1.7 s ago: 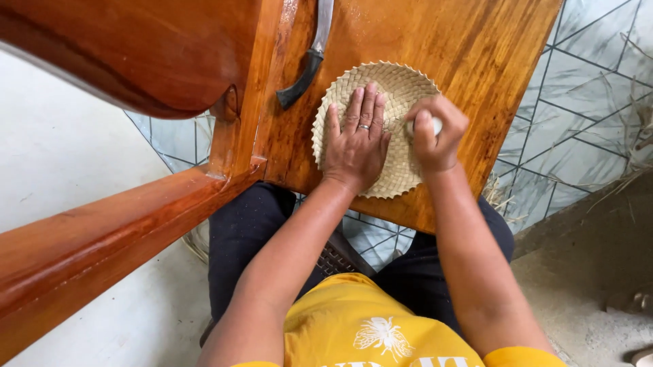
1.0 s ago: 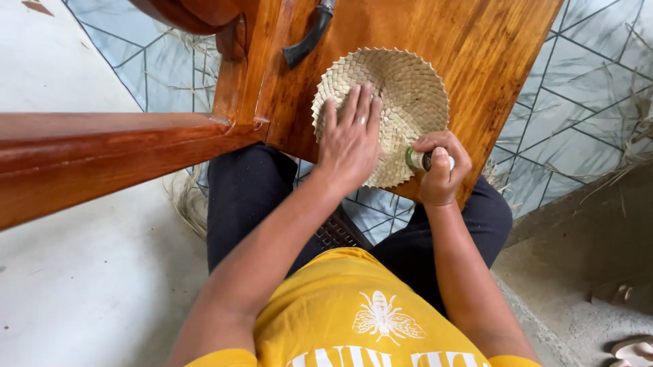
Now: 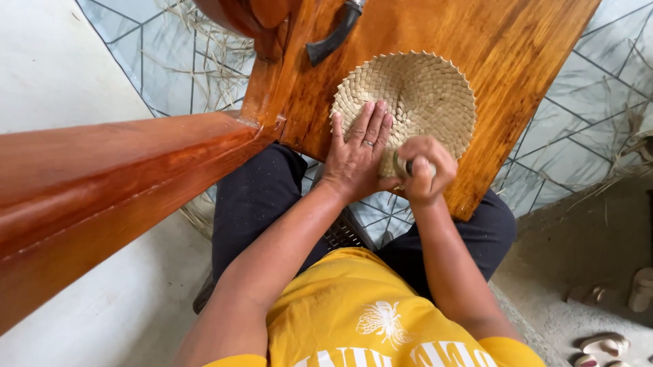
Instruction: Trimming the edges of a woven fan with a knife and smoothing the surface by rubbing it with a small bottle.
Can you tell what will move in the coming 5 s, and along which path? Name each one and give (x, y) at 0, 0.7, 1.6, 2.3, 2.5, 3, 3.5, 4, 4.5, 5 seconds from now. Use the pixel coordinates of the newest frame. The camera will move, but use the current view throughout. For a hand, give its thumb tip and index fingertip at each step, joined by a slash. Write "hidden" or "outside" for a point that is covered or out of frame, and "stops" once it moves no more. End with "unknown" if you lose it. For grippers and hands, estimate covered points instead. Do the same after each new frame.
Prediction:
round woven palm fan: (404, 120) (405, 117) (406, 111) (406, 107) (404, 107) (405, 106) (406, 104) (407, 107) (407, 107) (412, 99)
small green bottle with white cap: (410, 166) (418, 157) (437, 114) (423, 143) (428, 138) (426, 142) (427, 143) (425, 151) (413, 164) (418, 141)
left hand: (396, 178)/(389, 113) (398, 177)/(390, 113) (380, 169)/(392, 104) (403, 172)/(405, 98) (404, 174)/(403, 99) (405, 172)/(403, 98) (406, 171)/(404, 97) (405, 174)/(405, 100) (400, 171)/(405, 101) (403, 166)/(396, 93)
right hand: (420, 155)/(402, 156) (430, 143)/(410, 146) (444, 96)/(425, 110) (430, 131)/(410, 133) (437, 123)/(416, 129) (435, 127)/(414, 132) (438, 130)/(415, 133) (436, 137)/(413, 139) (417, 155)/(399, 157) (423, 129)/(409, 129)

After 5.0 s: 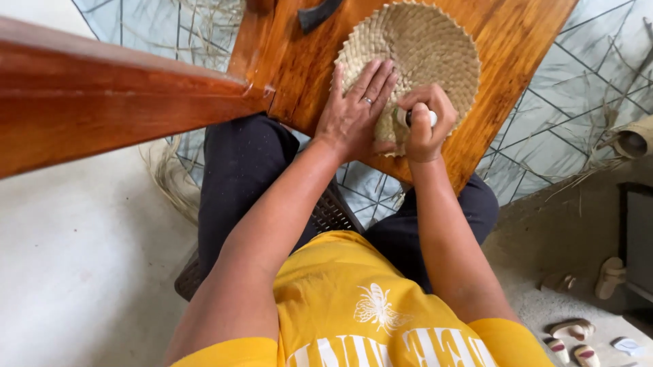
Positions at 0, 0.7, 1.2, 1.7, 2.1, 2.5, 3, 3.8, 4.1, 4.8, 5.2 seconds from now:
round woven palm fan: (407, 77) (406, 82) (400, 80) (398, 82) (401, 86) (399, 91) (400, 87) (395, 88) (406, 91) stops
small green bottle with white cap: (413, 118) (414, 130) (427, 114) (418, 102) (422, 111) (418, 121) (421, 112) (414, 120) (435, 109) (402, 144) (406, 133)
left hand: (396, 147)/(391, 71) (392, 150)/(394, 80) (405, 149)/(395, 66) (392, 154)/(395, 77) (390, 151)/(398, 78) (386, 151)/(405, 88) (390, 150)/(399, 83) (382, 153)/(392, 85) (383, 151)/(387, 89) (382, 148)/(389, 91) (379, 152)/(392, 90)
right hand: (418, 106)/(404, 106) (416, 114)/(400, 120) (448, 100)/(431, 98) (423, 86)/(406, 92) (423, 94)/(408, 101) (420, 107)/(404, 112) (421, 95)/(406, 104) (416, 104)/(399, 111) (449, 94)/(427, 99) (399, 130)/(384, 135) (404, 118)/(392, 124)

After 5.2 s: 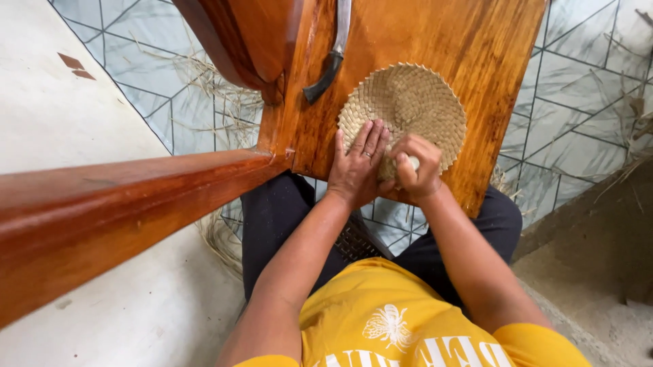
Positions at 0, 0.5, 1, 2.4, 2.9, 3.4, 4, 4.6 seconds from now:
small green bottle with white cap: (404, 163) (428, 137) (416, 139) (426, 163) (423, 175) (422, 169) (435, 141) (411, 177)
left hand: (390, 183)/(386, 129) (412, 183)/(389, 126) (412, 186)/(388, 126) (415, 184)/(401, 124) (414, 184)/(403, 123) (415, 183)/(403, 122) (408, 184)/(392, 126) (406, 190)/(392, 125)
right hand: (398, 152)/(391, 158) (432, 124)/(415, 130) (410, 125)/(400, 133) (423, 149)/(410, 157) (426, 165)/(412, 168) (425, 157)/(413, 163) (441, 126)/(426, 130) (404, 170)/(400, 175)

